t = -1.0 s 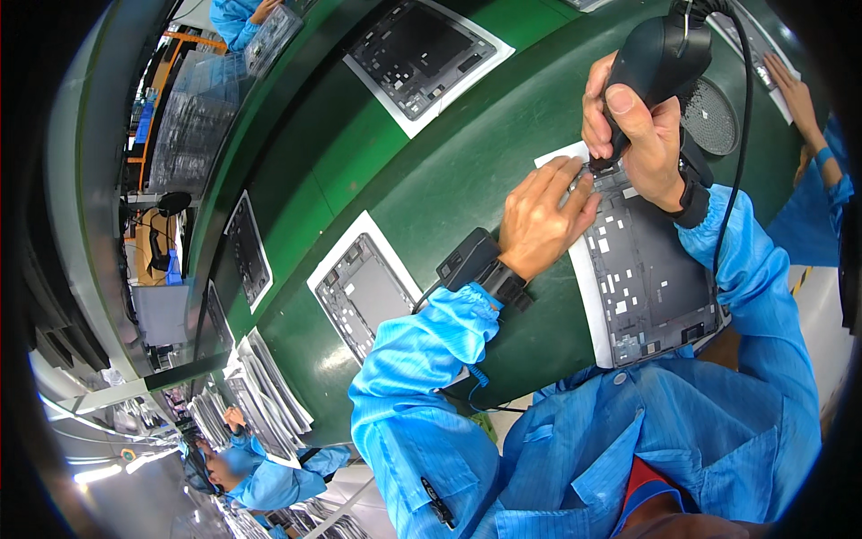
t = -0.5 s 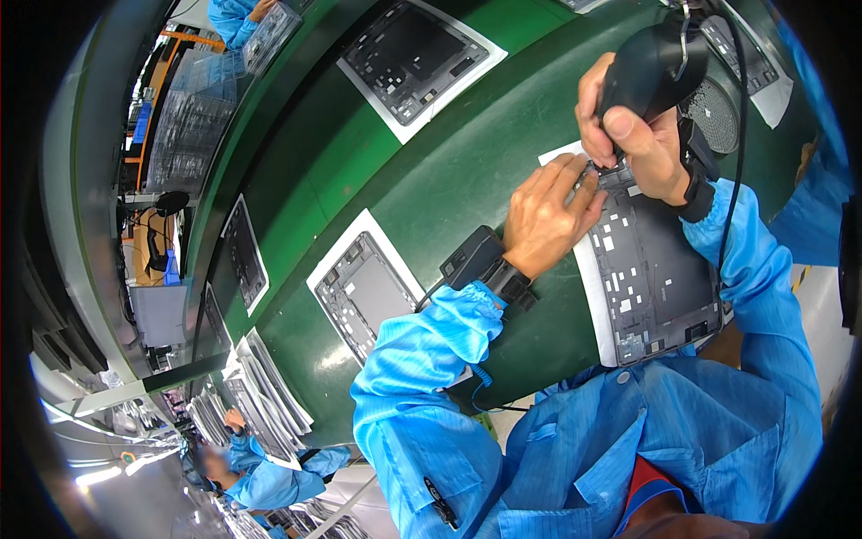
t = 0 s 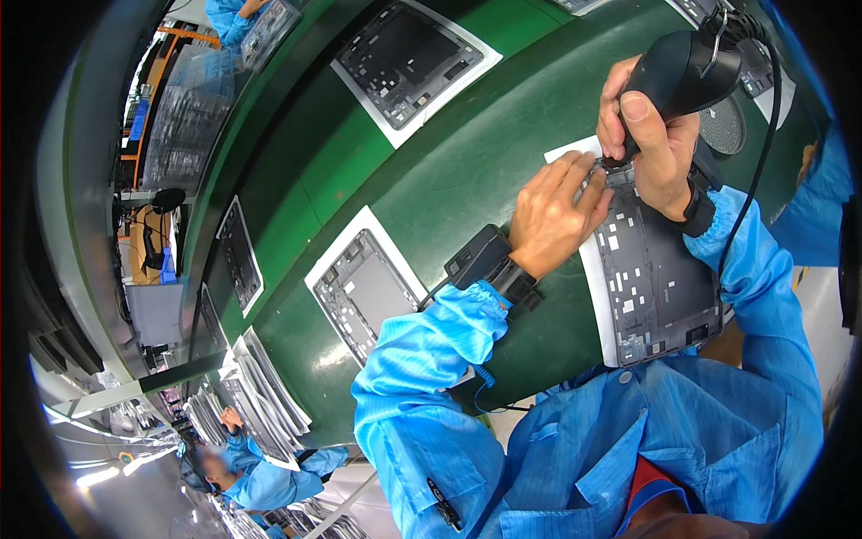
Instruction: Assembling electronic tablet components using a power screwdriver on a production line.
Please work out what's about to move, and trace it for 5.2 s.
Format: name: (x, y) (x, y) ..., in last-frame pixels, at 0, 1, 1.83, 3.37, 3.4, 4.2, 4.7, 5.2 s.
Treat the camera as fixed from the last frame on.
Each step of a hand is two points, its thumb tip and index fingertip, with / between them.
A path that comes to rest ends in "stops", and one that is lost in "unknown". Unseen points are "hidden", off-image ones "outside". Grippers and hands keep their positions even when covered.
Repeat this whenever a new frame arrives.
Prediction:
left hand: (602, 195)/(601, 175) (604, 196)/(602, 174) (619, 159)/(605, 139) (399, 153)/(382, 134) (401, 153)/(385, 136) (362, 308)/(360, 297) (452, 412)/(445, 400) (539, 29)/(529, 18)
right hand: (622, 91)/(606, 103) (618, 106)/(594, 111) (732, 50)/(671, 9) (768, 48)/(757, 55) (770, 47)/(756, 50) unknown

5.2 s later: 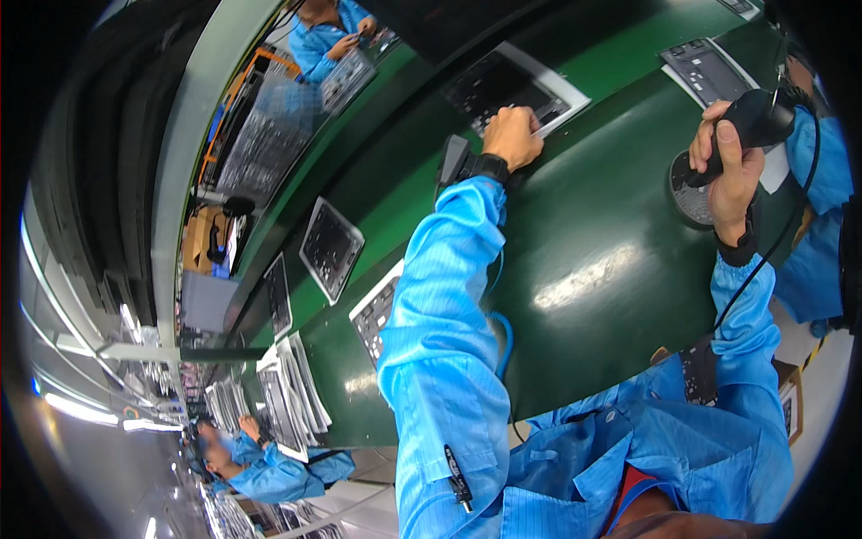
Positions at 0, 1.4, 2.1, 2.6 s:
left hand: (535, 138)/(531, 127) (572, 244)/(569, 228) stops
right hand: (723, 121)/(704, 110) (722, 113)/(704, 104) (707, 100)/(695, 103) (709, 104)/(698, 105)

